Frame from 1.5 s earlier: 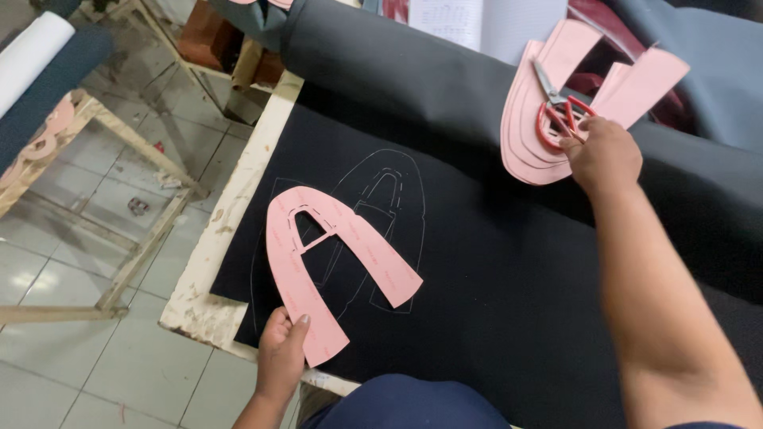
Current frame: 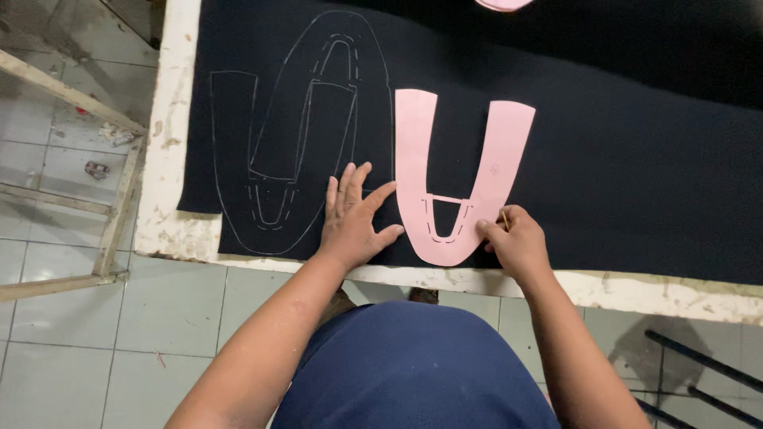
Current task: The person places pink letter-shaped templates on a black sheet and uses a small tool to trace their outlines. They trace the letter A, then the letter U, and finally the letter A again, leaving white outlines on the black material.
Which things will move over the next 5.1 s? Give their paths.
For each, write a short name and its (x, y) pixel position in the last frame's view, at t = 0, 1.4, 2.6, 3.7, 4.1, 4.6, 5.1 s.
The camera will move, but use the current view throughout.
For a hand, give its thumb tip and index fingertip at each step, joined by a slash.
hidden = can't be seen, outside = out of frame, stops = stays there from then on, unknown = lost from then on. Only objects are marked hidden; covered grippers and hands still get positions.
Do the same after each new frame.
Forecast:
thin marking pen: (505, 220) (500, 222) (499, 215) (499, 215) (500, 220) (501, 219) (487, 183)
left hand: (401, 232)/(394, 185) (405, 228)/(393, 190) (407, 230)/(394, 190) (405, 229)/(393, 189) (406, 229)/(394, 189) (406, 231)/(394, 189) (406, 238)/(406, 217)
right hand: (481, 224)/(491, 222) (479, 222)/(494, 224) (477, 223)/(496, 225) (476, 222)/(497, 225) (477, 222)/(500, 224) (477, 223)/(496, 226) (472, 183)/(478, 188)

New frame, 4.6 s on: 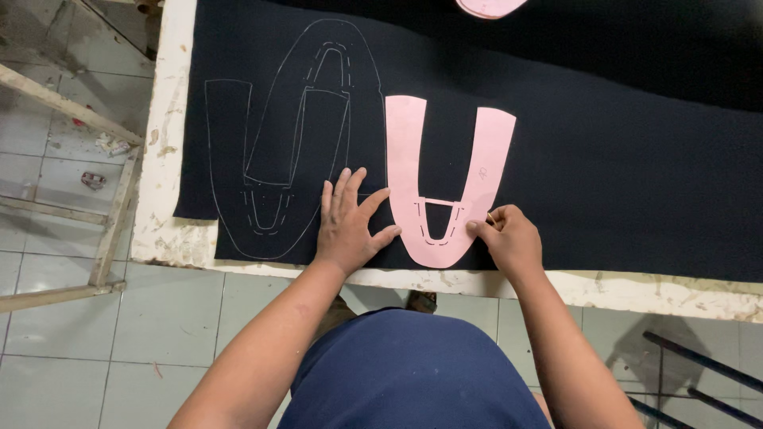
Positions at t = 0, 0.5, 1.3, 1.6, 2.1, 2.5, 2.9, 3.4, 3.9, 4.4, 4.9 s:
thin marking pen: (492, 219) (478, 185) (373, 181) (370, 118) (369, 75) (372, 75) (416, 76) (417, 106) (421, 185) (428, 192) (430, 197)
left hand: (400, 233)/(387, 192) (400, 240)/(400, 219) (396, 237)/(393, 212) (390, 214)/(390, 186) (388, 210)/(384, 143) (395, 204)/(388, 136) (388, 222)/(387, 132) (392, 229)/(394, 136) (395, 235)/(397, 141) (398, 236)/(398, 142) (403, 222)/(398, 142)
right hand: (470, 224)/(488, 226) (463, 184)/(469, 189) (369, 182)/(373, 183) (366, 115)/(369, 114) (368, 73)/(369, 71) (372, 70)/(374, 67) (411, 73)/(414, 73) (418, 105)/(420, 103) (424, 185)/(424, 182) (427, 192)/(426, 189) (430, 203)/(430, 198)

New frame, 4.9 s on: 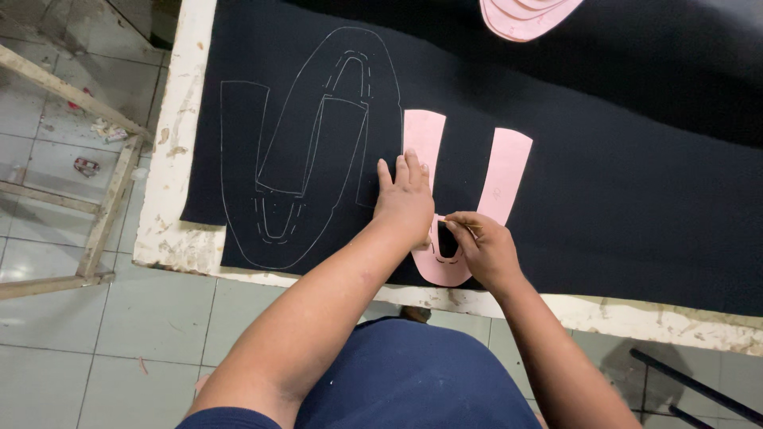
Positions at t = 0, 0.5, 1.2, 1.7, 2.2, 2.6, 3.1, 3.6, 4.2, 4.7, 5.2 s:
thin marking pen: (449, 219) (453, 258) (483, 223) (492, 219) (491, 219) (485, 222) (503, 166) (516, 114) (531, 124) (555, 130) (540, 175)
left hand: (421, 243)/(421, 161) (417, 230)/(420, 162) (415, 230)/(420, 164) (417, 231)/(418, 166) (419, 235)/(420, 164) (416, 222)/(419, 173) (437, 221)/(472, 172) (437, 223)/(493, 173) (439, 220)/(495, 170) (438, 223)/(496, 170) (445, 232)/(496, 172)
right hand: (449, 226)/(449, 220) (454, 259)/(455, 257) (474, 224)/(474, 221) (482, 219)/(479, 219) (480, 219)/(480, 217) (487, 220)/(486, 217) (498, 165)/(500, 164) (511, 116)/(510, 117) (533, 114)/(530, 118) (553, 129)/(549, 130) (538, 175)/(538, 174)

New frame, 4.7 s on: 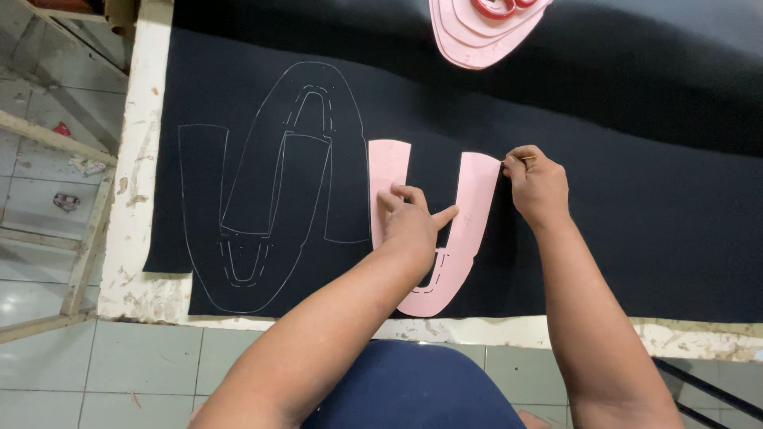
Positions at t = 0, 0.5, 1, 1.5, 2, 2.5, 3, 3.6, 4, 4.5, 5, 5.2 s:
thin marking pen: (514, 160) (502, 207) (493, 260) (457, 324) (435, 332) (425, 330) (427, 333) (415, 332) (387, 298) (391, 307) (371, 264) (366, 254)
left hand: (401, 262)/(457, 204) (409, 271)/(458, 206) (447, 282)/(458, 212) (446, 284)/(438, 203) (436, 280)/(419, 208) (397, 283)/(396, 216) (403, 319)/(397, 228) (395, 310)/(394, 231) (376, 254)/(387, 239) (371, 244)/(380, 243) (401, 284)/(398, 292) (400, 288)/(394, 288)
right hand: (511, 159)/(508, 160) (499, 207)/(499, 205) (486, 259)/(485, 255) (454, 325)/(452, 318) (435, 338)/(430, 330) (422, 338)/(418, 329) (429, 343)/(422, 331) (418, 343)/(411, 332) (386, 303)/(383, 296) (390, 310)/(391, 306) (375, 265)/(369, 256) (367, 257)/(364, 254)

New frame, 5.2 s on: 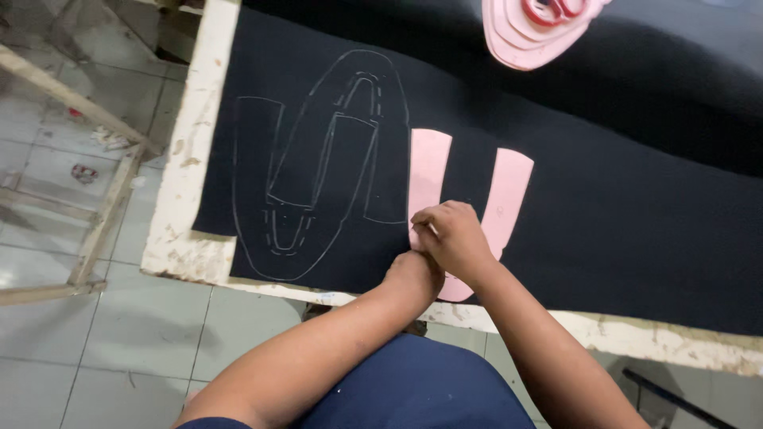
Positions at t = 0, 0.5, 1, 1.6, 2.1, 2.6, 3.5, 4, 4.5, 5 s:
thin marking pen: (418, 224) (517, 248) (498, 268) (468, 244) (471, 272) (483, 241) (492, 255) (497, 266) (489, 279) (477, 275)
left hand: (437, 267)/(428, 268) (428, 278)/(432, 247) (446, 284)/(446, 249) (445, 283)/(441, 240) (446, 285)/(438, 241) (445, 285)/(439, 242) (436, 277)/(463, 267) (449, 291)/(437, 238) stops
right hand: (419, 227)/(417, 224) (518, 249)/(506, 242) (509, 273)/(500, 264) (477, 251)/(470, 243) (472, 273)/(469, 268) (482, 243)/(483, 241) (491, 255)/(490, 248) (490, 266)/(488, 262) (481, 280)/(479, 276) (469, 280)/(468, 275)

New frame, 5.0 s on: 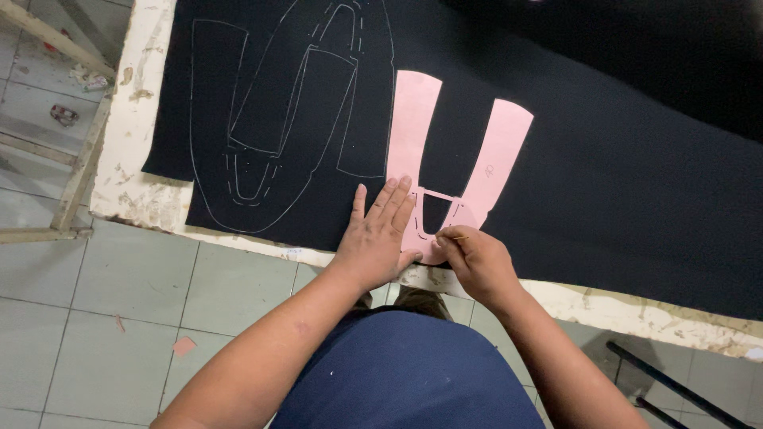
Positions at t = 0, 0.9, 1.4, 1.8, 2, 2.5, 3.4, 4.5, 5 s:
thin marking pen: (452, 237) (428, 238) (434, 235) (439, 219) (421, 224) (426, 196) (428, 191) (483, 207) (542, 196)
left hand: (420, 257)/(410, 195) (418, 252)/(408, 195) (416, 254)/(408, 195) (415, 253)/(407, 197) (412, 248)/(407, 198) (417, 254)/(407, 195) (416, 254)/(405, 197) (422, 259)/(431, 223) (421, 263)/(431, 225)
right hand: (442, 242)/(442, 236) (424, 244)/(425, 235) (432, 241)/(432, 235) (427, 221)/(425, 216) (415, 234)/(419, 224) (429, 199)/(427, 191) (428, 194)/(423, 188) (484, 211)/(479, 206) (528, 196)/(511, 192)

